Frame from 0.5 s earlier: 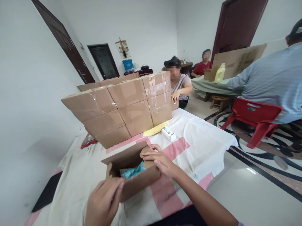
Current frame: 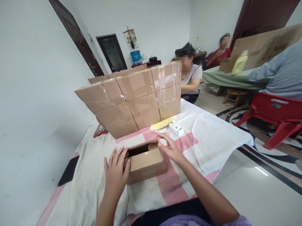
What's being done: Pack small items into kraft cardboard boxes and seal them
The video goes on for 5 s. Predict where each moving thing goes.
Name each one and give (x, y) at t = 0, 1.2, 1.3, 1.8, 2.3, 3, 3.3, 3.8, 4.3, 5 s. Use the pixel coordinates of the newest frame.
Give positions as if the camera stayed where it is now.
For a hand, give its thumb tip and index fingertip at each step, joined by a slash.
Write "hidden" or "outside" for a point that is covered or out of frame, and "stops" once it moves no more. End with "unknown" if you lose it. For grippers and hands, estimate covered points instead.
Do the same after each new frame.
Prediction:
left hand: (127, 160)/(128, 149) (138, 170)/(134, 155) (138, 170)/(134, 155) (138, 170)/(134, 155) (138, 168)/(133, 155) stops
right hand: (157, 145)/(154, 135) (178, 127)/(179, 127) (179, 128)/(179, 128) (182, 131)/(185, 134) (183, 128)/(186, 128) (181, 129)/(181, 130) stops

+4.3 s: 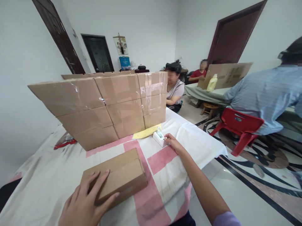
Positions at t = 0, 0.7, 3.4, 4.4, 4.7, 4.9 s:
kraft cardboard box: (116, 177) (116, 176) (120, 173) (125, 164) stops
left hand: (111, 191)/(107, 171) (109, 190)/(109, 171) (118, 181)/(111, 168) (127, 177)/(118, 165) stops

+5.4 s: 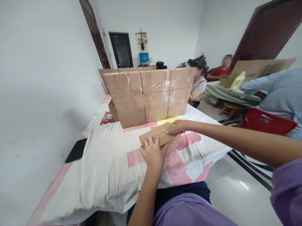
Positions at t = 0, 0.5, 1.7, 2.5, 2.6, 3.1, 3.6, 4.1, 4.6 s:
kraft cardboard box: (159, 139) (160, 137) (154, 138) (167, 130) (167, 130) (153, 138) (151, 138) stops
small white label sticker: hidden hidden (119, 122) (173, 130) (177, 127) (168, 130) (166, 132) stops
strip of clear tape: (164, 131) (155, 130) stops
left hand: (164, 145)/(158, 135) (160, 142)/(154, 132) (122, 122)/(117, 120) (168, 135)/(169, 124) (159, 131)/(158, 124) (142, 132)/(140, 127) (140, 132)/(138, 128) stops
right hand: (167, 135)/(175, 132) (160, 127)/(163, 127) (163, 122)/(164, 121) (175, 131)/(176, 134) (178, 128)/(178, 132) (171, 132)/(169, 132) (170, 139)/(166, 134) (170, 141)/(166, 131) (167, 144)/(165, 131)

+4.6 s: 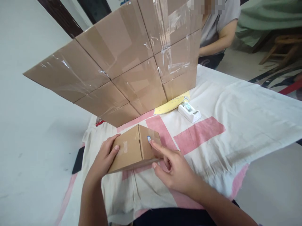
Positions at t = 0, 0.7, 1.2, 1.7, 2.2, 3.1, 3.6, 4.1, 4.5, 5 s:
kraft cardboard box: (134, 149) (132, 151) (130, 152) (133, 158) (129, 160) (221, 152) (225, 77) (215, 69) (219, 63) (218, 63)
left hand: (118, 145)/(119, 135) (121, 145)/(122, 136) (119, 143)/(121, 135) (128, 144)/(128, 134) (126, 147)/(125, 137) unknown
right hand: (154, 165)/(150, 140) (152, 164)/(151, 135) (139, 177)/(150, 135) (151, 173)/(156, 136) (152, 175)/(156, 139) (247, 175)/(279, 138) (227, 83)/(256, 69) (209, 75)/(231, 63) (213, 78)/(235, 62) (211, 79)/(230, 64)

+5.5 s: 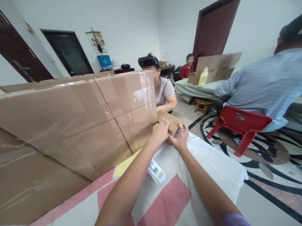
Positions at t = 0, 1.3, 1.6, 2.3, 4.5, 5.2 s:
left hand: (171, 131)/(171, 124) (121, 179)/(132, 168) outside outside unknown
right hand: (168, 133)/(178, 123) (165, 129)/(177, 119) (119, 162)/(118, 156) outside unknown

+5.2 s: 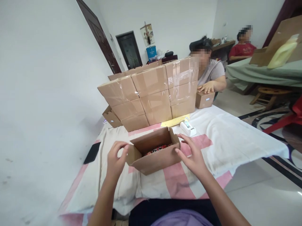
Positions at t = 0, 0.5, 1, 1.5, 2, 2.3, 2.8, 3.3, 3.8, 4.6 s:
kraft cardboard box: (154, 153) (154, 151) (157, 149) (159, 148) (158, 150) (157, 150) (157, 151) (157, 153) (157, 151) (158, 150)
left hand: (130, 149)/(132, 146) (136, 155)/(131, 143) (148, 155)/(152, 146) (160, 156)/(157, 144) (159, 155)/(156, 144) (160, 155)/(155, 144) stops
right hand: (178, 149)/(179, 136) (172, 149)/(174, 134) (174, 143)/(169, 135) (190, 124)/(191, 127) (188, 125)/(189, 128) (188, 125)/(189, 127) (190, 126)/(192, 128) (188, 126)/(189, 127) (193, 128)/(194, 129) (195, 129)/(194, 134)

